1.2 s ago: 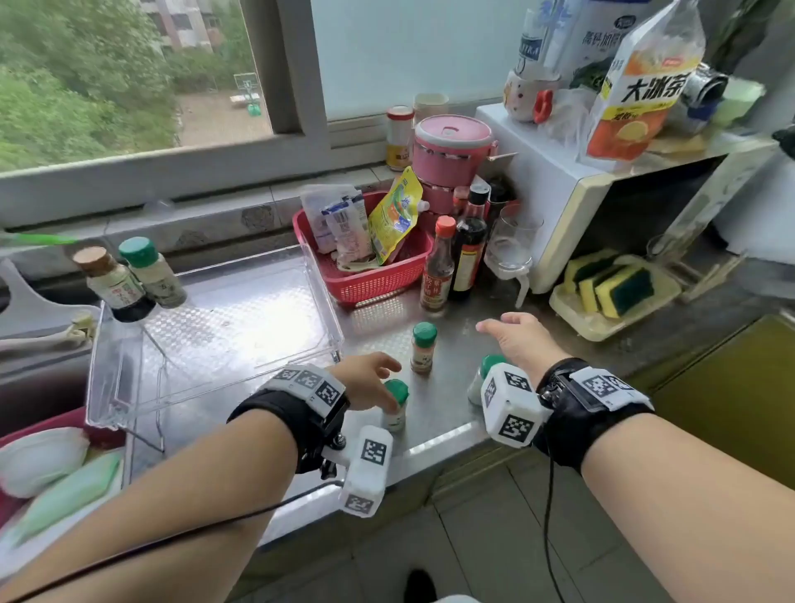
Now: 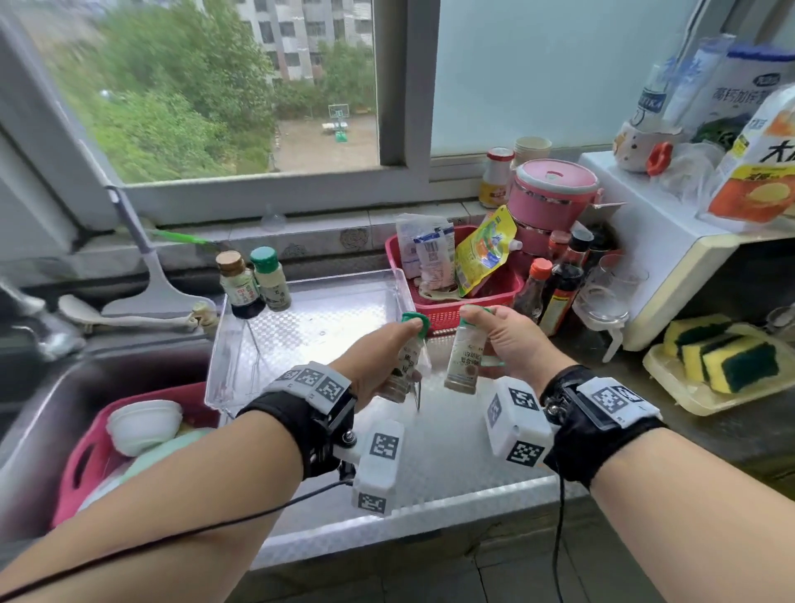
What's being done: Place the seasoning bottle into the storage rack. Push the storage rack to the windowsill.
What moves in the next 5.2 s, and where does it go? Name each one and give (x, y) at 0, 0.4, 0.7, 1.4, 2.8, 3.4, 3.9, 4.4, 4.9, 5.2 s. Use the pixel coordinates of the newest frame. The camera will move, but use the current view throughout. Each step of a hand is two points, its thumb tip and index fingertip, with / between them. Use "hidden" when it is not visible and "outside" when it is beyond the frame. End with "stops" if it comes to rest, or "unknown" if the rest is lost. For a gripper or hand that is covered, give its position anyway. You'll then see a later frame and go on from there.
green-capped seasoning bottle: (404, 358) (277, 345) (223, 343) (164, 331) (379, 311) (259, 262) (196, 230) (197, 194) (292, 196) (309, 239)
green-capped pale seasoning bottle: (467, 353) (353, 315) (309, 286) (285, 274) stops
green-capped orange seasoning bottle: hidden hidden hidden hidden (468, 319) (337, 258) (315, 270) (295, 254) stops
left hand: (420, 322)/(423, 342) (295, 306)/(305, 326) (241, 306)/(258, 320) (194, 298)/(212, 309) (402, 302)/(390, 300) (291, 248)/(289, 251) (256, 231)/(256, 237) (278, 213)/(267, 212) (295, 202)/(291, 199) (230, 198)/(238, 210)
right hand: (459, 308)/(467, 320) (350, 289)/(359, 286) (297, 271)/(314, 259) (272, 270)/(289, 253) (462, 315)/(465, 312) (328, 255)/(336, 245) (305, 270)/(316, 258) (289, 220)/(314, 211) (331, 250)/(339, 242) (342, 282)/(350, 266)

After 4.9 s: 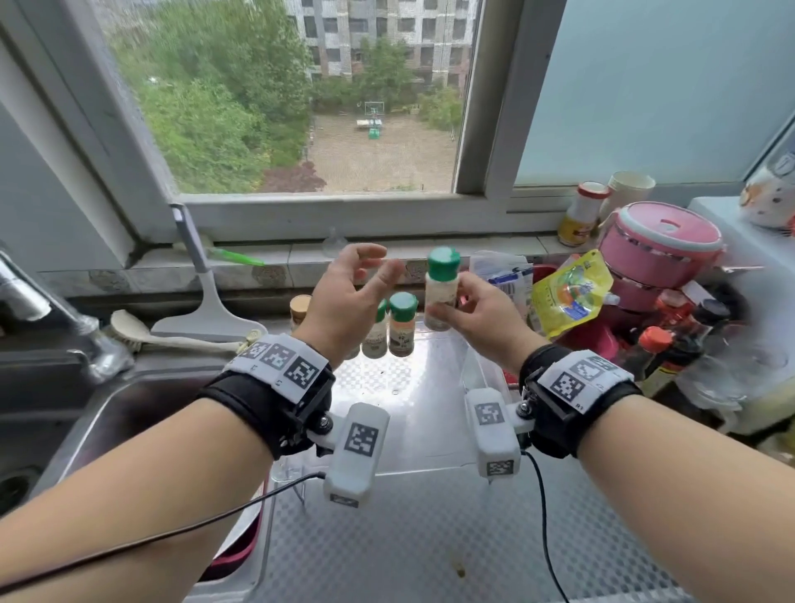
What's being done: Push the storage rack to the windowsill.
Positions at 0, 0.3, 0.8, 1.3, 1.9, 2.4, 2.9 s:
green-capped seasoning bottle: (440, 288) (430, 322) (417, 327) (429, 334) stops
clear plastic storage rack: (391, 398) (391, 398) (391, 398) (389, 393) (394, 391) (389, 357) (385, 330)
left hand: (400, 259)/(389, 250) (323, 248)/(327, 257) (287, 270)/(293, 279) (273, 348)/(278, 362) (295, 392)/(302, 408) (290, 354)/(293, 366) (293, 324)/(297, 334)
right hand: (426, 308)/(431, 296) (425, 337)/(432, 317) (419, 338)/(428, 316) (472, 352)/(491, 335) (479, 392)/(494, 366) (481, 343)/(485, 336) (472, 314)/(473, 311)

